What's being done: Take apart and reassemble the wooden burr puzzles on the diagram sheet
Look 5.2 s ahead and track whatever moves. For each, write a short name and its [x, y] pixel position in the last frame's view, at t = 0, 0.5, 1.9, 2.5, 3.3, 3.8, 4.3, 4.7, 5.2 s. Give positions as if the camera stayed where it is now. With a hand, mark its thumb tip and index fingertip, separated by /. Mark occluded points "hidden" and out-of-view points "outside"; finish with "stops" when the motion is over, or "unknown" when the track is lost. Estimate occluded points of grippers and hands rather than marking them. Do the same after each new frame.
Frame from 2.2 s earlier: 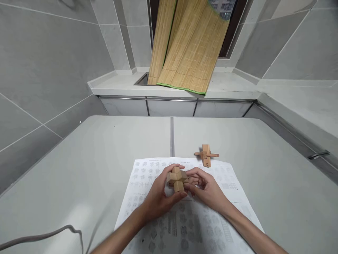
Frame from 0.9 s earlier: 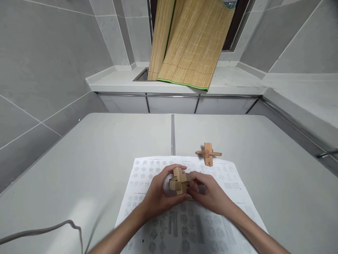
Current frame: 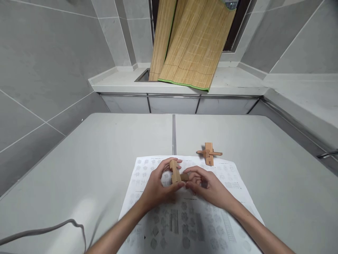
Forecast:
light wooden notched bar: [175, 172] [163, 167] [151, 178] [141, 163] [135, 166] stops
light wooden notched bar: [184, 177] [177, 182] [161, 173] [147, 162] [145, 160] stops
light wooden notched bar: [170, 191] [166, 196] [157, 177] [143, 162] [140, 163] stops
brown wooden slat with closed slot: [209, 154] [209, 154] [209, 154] [209, 154] [209, 154] [210, 155] [200, 153] [192, 161] [189, 161]
brown wooden slat with C notch: [207, 152] [207, 152] [207, 152] [207, 152] [207, 152] [207, 153] [204, 154] [196, 161] [195, 159]
brown wooden slat with C notch: [214, 153] [214, 153] [214, 153] [214, 153] [214, 153] [214, 154] [209, 151] [201, 157] [199, 156]
left hand: [185, 184]/[179, 161] [170, 174]/[164, 158] [169, 185]/[160, 170] [159, 165]/[147, 148] [194, 159]/[191, 163] [193, 159]/[192, 165] [188, 153]/[188, 155] [187, 153]/[187, 155] [200, 168]/[191, 148]
right hand: [185, 183]/[183, 176] [184, 187]/[184, 184] [185, 194]/[180, 188] [187, 189]/[185, 194] [201, 164]/[204, 175] [219, 150]/[215, 154] [214, 155]/[211, 153] [206, 158]/[202, 159] [204, 158]/[201, 159]

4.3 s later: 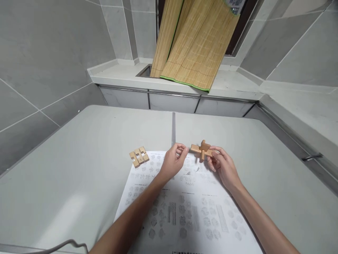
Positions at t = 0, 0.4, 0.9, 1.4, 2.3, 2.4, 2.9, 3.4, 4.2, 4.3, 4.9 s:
brown wooden slat with closed slot: [198, 150] [191, 157] [188, 157] [187, 159] [188, 159] [188, 159] [189, 161] [191, 156] [183, 150] [182, 149] [186, 152]
brown wooden slat with C notch: [203, 151] [195, 157] [194, 155] [194, 159] [194, 159] [193, 160] [193, 159] [194, 165] [196, 161] [193, 164] [193, 167]
brown wooden slat with C notch: [207, 148] [199, 153] [198, 152] [198, 156] [199, 156] [198, 156] [199, 159] [199, 160] [179, 146] [179, 146] [189, 145]
left hand: [188, 149]/[187, 151] [187, 149]/[186, 151] [199, 164]/[191, 145] [204, 175]/[195, 149] [204, 175]/[195, 146] [204, 175]/[195, 146] [203, 175]/[195, 147] [196, 167]/[194, 146] [192, 155]/[177, 136] [191, 154]/[180, 137] [188, 150]/[192, 144]
right hand: [212, 152]/[209, 150] [204, 154]/[200, 155] [203, 154]/[199, 155] [203, 157]/[199, 158] [206, 156]/[200, 152] [203, 159]/[199, 154] [203, 161]/[200, 160] [191, 171]/[198, 148] [194, 170]/[196, 150] [193, 172]/[192, 153] [191, 166]/[191, 156]

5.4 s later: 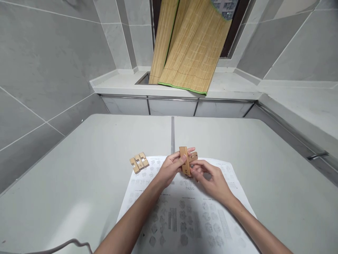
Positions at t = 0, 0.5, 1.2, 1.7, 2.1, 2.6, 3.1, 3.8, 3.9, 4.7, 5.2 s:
brown wooden slat with closed slot: [185, 161] [182, 160] [183, 162] [170, 153] [186, 158] [187, 163] hidden hidden hidden hidden [154, 170]
brown wooden slat with C notch: [190, 172] [190, 172] [190, 172] [190, 172] [190, 172] [191, 166] [192, 168] [184, 167] [177, 168] [162, 170] [158, 168]
brown wooden slat with C notch: [192, 157] [191, 163] [191, 165] [191, 162] [201, 157] [199, 173] [197, 171] [186, 168] [180, 167] [165, 170] [162, 169]
left hand: [188, 154]/[193, 154] [186, 157]/[195, 153] [186, 160]/[195, 157] [170, 147]/[177, 151] [187, 155]/[189, 146] [184, 164]/[194, 157] [203, 178]/[200, 161] [186, 176]/[191, 160] [180, 175]/[185, 159] [167, 181]/[170, 161] [160, 176]/[159, 159]
right hand: [192, 170]/[190, 166] [195, 165]/[192, 159] [197, 167]/[196, 169] [200, 165]/[200, 168] [209, 153]/[206, 157] [200, 160]/[200, 167] [201, 160]/[199, 160] [199, 164]/[193, 158] [200, 164]/[194, 158] [200, 167]/[193, 162] [200, 168]/[193, 163]

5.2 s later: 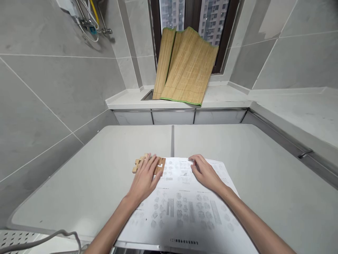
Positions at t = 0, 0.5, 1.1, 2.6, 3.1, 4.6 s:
brown wooden slat with closed slot: [156, 168] [149, 168] stops
brown wooden slat with C notch: [160, 166] [155, 159] stops
brown wooden slat with C notch: [163, 167] [160, 156] stops
left hand: [161, 171]/[160, 157] [131, 151]/[132, 150] [136, 154]/[137, 152] [142, 159]/[142, 153] [149, 170]/[146, 154] [147, 163]/[140, 153]

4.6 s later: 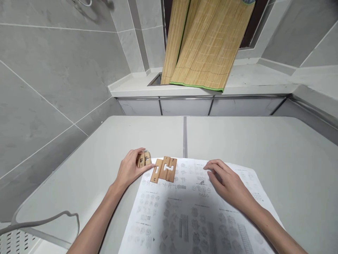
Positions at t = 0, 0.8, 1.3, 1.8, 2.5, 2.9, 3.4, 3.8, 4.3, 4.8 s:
light wooden notched bar: [139, 161] [189, 178] [186, 176] [186, 180] [189, 178] [187, 176] [194, 180] [185, 176] [185, 175] [187, 179]
light wooden notched bar: [148, 159] [205, 182] [204, 180] [202, 180] [204, 176] [206, 175] [203, 200] [205, 171] stops
light wooden notched bar: [143, 160] [196, 180] [195, 180] [195, 180] [195, 180] [195, 180] [195, 180] [195, 180] [195, 181] [201, 175]
left hand: [154, 164]/[145, 151] [209, 204]/[202, 167] [190, 190]/[191, 166] [197, 199]/[192, 169] [198, 195]/[191, 165] [197, 193]/[190, 166] [203, 198]/[197, 173] [195, 193]/[188, 167] [196, 193]/[186, 165] [199, 198]/[187, 168]
right hand: [210, 172]/[205, 172] [209, 171]/[205, 171] [203, 191]/[199, 171] [204, 195]/[199, 170] [206, 192]/[203, 164] [206, 193]/[204, 165] [213, 226]/[194, 184] [205, 178]/[207, 164] [198, 195]/[193, 182] [203, 186]/[202, 169]

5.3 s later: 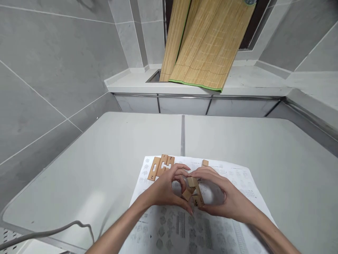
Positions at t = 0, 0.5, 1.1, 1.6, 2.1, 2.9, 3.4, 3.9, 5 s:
light wooden notched bar: [187, 193] [189, 205] [201, 187] [204, 181] [202, 182] [192, 172] [194, 175] [192, 174] [193, 180]
light wooden notched bar: [205, 164] [205, 164] [205, 164] [205, 164] [205, 164] [205, 170] [216, 170] [204, 165] [195, 177]
light wooden notched bar: [195, 191] [195, 205] [194, 191] [196, 180] [193, 179] [185, 169] [186, 170] [185, 169] [193, 171]
left hand: [195, 221]/[192, 171] [194, 238]/[197, 180] [195, 208]/[195, 174] [197, 180]/[199, 189] [198, 181]/[186, 192] [186, 165]/[188, 179] [187, 167]/[188, 179] [185, 166]/[189, 176] [198, 191]/[192, 165]
right hand: [201, 206]/[191, 178] [204, 223]/[184, 189] [197, 205]/[188, 176] [198, 187]/[195, 169] [196, 189]/[194, 169] [202, 175]/[205, 162] [208, 172]/[211, 167] [212, 164]/[204, 168] [198, 178]/[204, 186]

